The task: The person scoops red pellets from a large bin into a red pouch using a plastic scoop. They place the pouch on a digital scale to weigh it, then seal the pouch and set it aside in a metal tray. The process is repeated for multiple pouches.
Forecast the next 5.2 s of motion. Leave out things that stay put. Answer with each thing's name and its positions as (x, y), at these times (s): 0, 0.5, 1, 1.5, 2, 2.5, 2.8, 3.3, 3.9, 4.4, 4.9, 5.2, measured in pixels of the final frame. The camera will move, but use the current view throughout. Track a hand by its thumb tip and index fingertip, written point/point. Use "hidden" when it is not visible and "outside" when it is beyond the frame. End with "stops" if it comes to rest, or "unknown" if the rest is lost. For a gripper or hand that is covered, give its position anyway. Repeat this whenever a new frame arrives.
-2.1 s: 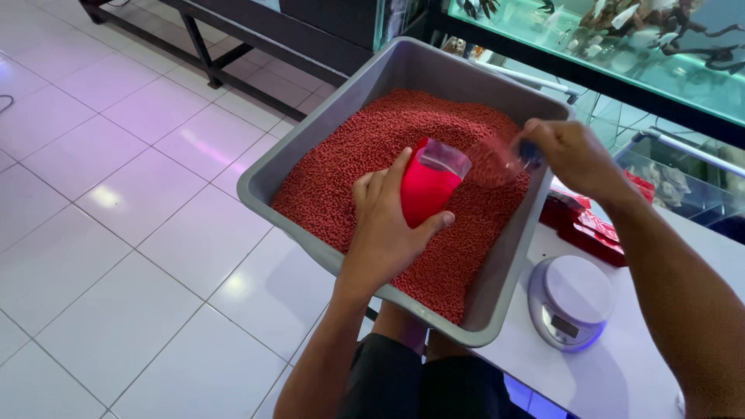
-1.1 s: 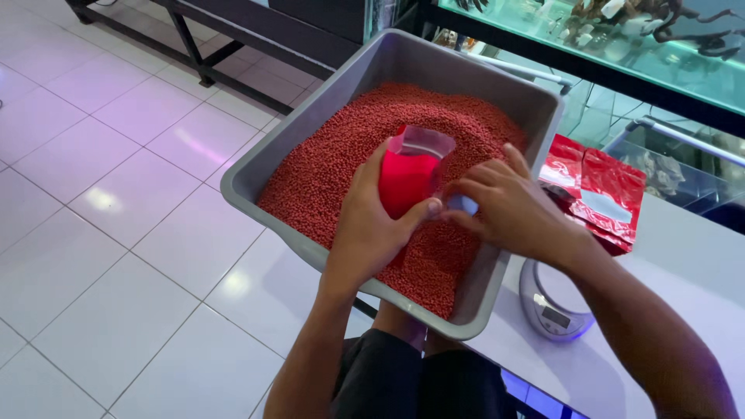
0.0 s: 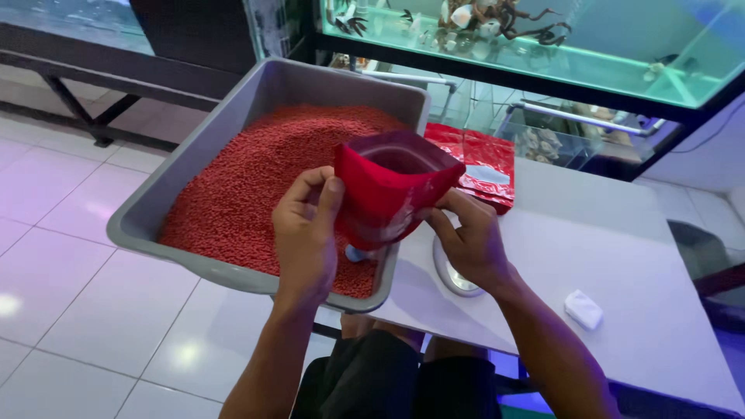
red stand-up pouch: (392, 190) (519, 244) (553, 305) (563, 309) (543, 307) (510, 223) (500, 213) (496, 221) stops
left hand: (339, 180)/(344, 172) (477, 231)/(475, 228) (531, 290)/(527, 290) (546, 312)/(549, 286) (514, 286)/(533, 281) (480, 211)/(501, 208) (480, 196)/(494, 194) (426, 248)/(422, 230) (419, 258)/(420, 242) (423, 259)/(425, 247) (440, 265)/(430, 239) (486, 251)/(466, 208)
right hand: (422, 205)/(426, 212) (550, 269)/(546, 263) (574, 326)/(570, 320) (568, 339)/(558, 308) (552, 332)/(554, 305) (528, 234)/(530, 210) (512, 219)/(516, 198) (532, 276)/(535, 254) (519, 279)/(530, 259) (516, 280)/(529, 259) (512, 282)/(527, 259) (502, 275)/(517, 249)

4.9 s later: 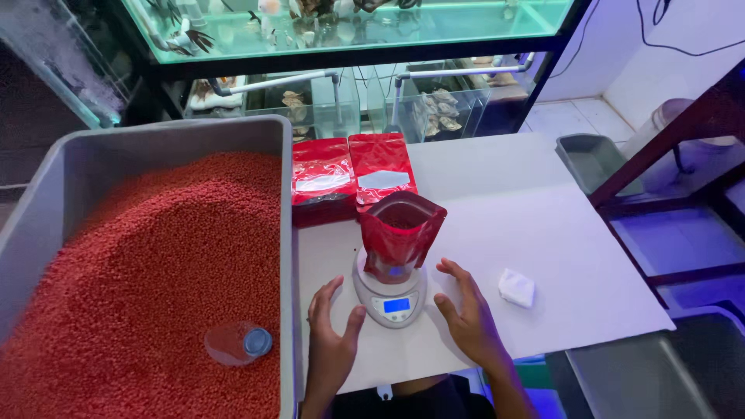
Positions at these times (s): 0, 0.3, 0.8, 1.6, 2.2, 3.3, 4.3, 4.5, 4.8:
red stand-up pouch: (398, 236) (398, 236) (382, 251) (325, 288) (326, 282) (398, 241) stops
left hand: (359, 308)/(341, 279) (396, 282)/(362, 240) (395, 294)/(369, 264) (336, 340)/(310, 292) (336, 336)/(303, 291) (362, 272)/(365, 232) (395, 285)/(357, 232) (393, 283)/(360, 234) (392, 277)/(368, 233)
right hand: (437, 294)/(445, 260) (424, 292)/(431, 256) (403, 321)/(437, 269) (384, 307)/(418, 230) (390, 297)/(408, 247) (395, 282)/(412, 240) (421, 279)/(426, 244) (414, 278)/(424, 240) (411, 273)/(424, 230)

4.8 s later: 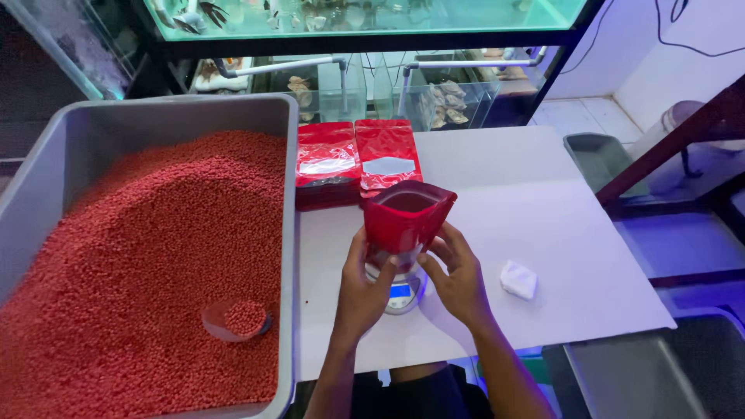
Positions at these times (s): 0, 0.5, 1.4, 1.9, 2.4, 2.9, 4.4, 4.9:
red stand-up pouch: (404, 225) (468, 244) (481, 291) (487, 295) (489, 297) (485, 294) (488, 294) (482, 293)
left hand: (397, 260)/(375, 215) (446, 275)/(439, 234) (462, 273)/(471, 266) (490, 285)/(492, 277) (486, 286)/(488, 274) (480, 285)/(481, 276) (471, 282)/(469, 262) (464, 282)/(469, 260)
right hand: (416, 257)/(431, 215) (466, 277)/(485, 243) (496, 281)/(501, 272) (488, 285)/(496, 278) (498, 286)/(503, 275) (506, 288)/(511, 283) (513, 289)/(523, 271) (508, 289)/(517, 272)

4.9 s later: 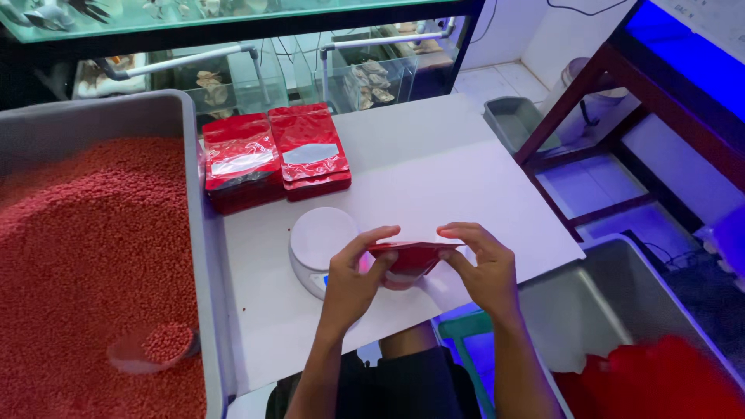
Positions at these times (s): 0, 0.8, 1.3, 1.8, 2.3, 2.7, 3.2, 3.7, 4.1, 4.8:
red stand-up pouch: (411, 261) (565, 301) (682, 406) (667, 380) (689, 362) (702, 379) outside outside outside outside
left hand: (395, 254)/(396, 231) (555, 277)/(569, 270) (676, 368)/(689, 367) (640, 347)/(656, 344) (644, 335)/(673, 334) (658, 350)/(693, 352) (680, 403)/(727, 416) outside outside outside
right hand: (437, 252)/(442, 235) (597, 300)/(602, 298) outside/(728, 414) (692, 398)/(692, 388) (722, 389)/(727, 368) outside outside outside outside outside

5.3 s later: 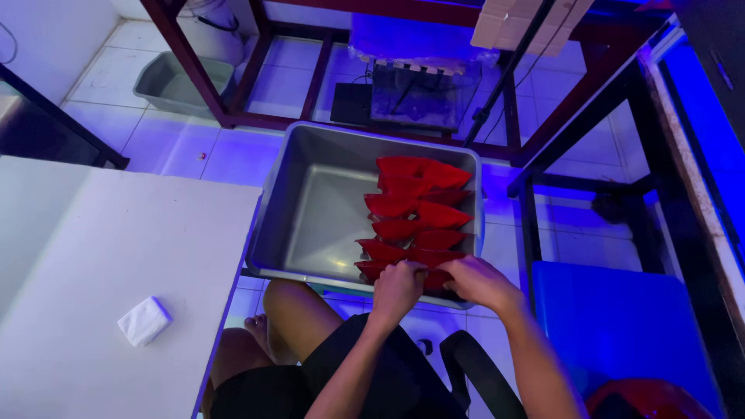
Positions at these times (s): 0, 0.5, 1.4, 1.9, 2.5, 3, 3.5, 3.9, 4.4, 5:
left hand: (423, 274)/(427, 272) (411, 279)/(406, 278) (403, 247)/(397, 218) (225, 299)/(202, 273) outside outside outside outside outside outside
right hand: (439, 288)/(439, 280) (441, 284)/(440, 287) (400, 250)/(394, 220) (246, 311)/(224, 266) outside outside outside outside outside outside

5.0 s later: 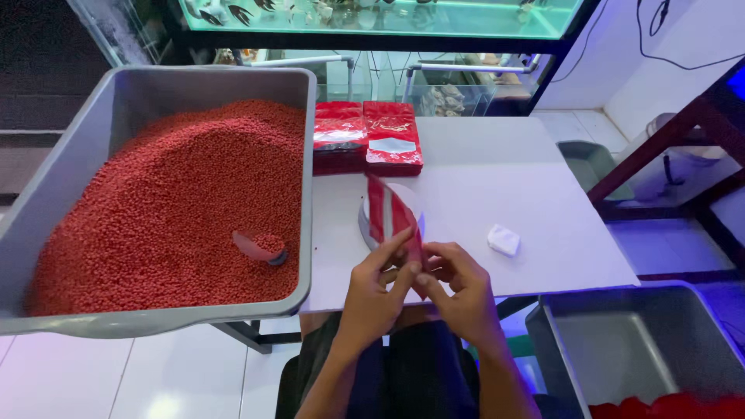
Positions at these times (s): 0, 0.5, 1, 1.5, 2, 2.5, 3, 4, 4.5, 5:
red stand-up pouch: (393, 219) (367, 235) (400, 226) (394, 227) (434, 221) (443, 233) (464, 226) (452, 230) (460, 234) (459, 239)
left hand: (415, 265)/(414, 230) (414, 260)/(413, 222) (411, 265)/(397, 216) (441, 267)/(450, 232) (392, 207)/(366, 175) (398, 206)/(397, 202) (390, 211)/(398, 205) (365, 205)/(394, 207) (383, 221)/(391, 230) (453, 289)/(467, 216)
right hand: (418, 274)/(421, 248) (427, 260)/(427, 254) (439, 252)/(435, 273) (445, 295)/(438, 253) (491, 314)/(478, 250) (484, 293)/(476, 248) (503, 267)/(502, 250) (504, 256)/(501, 248) (526, 270)/(499, 259) (465, 285)/(468, 267)

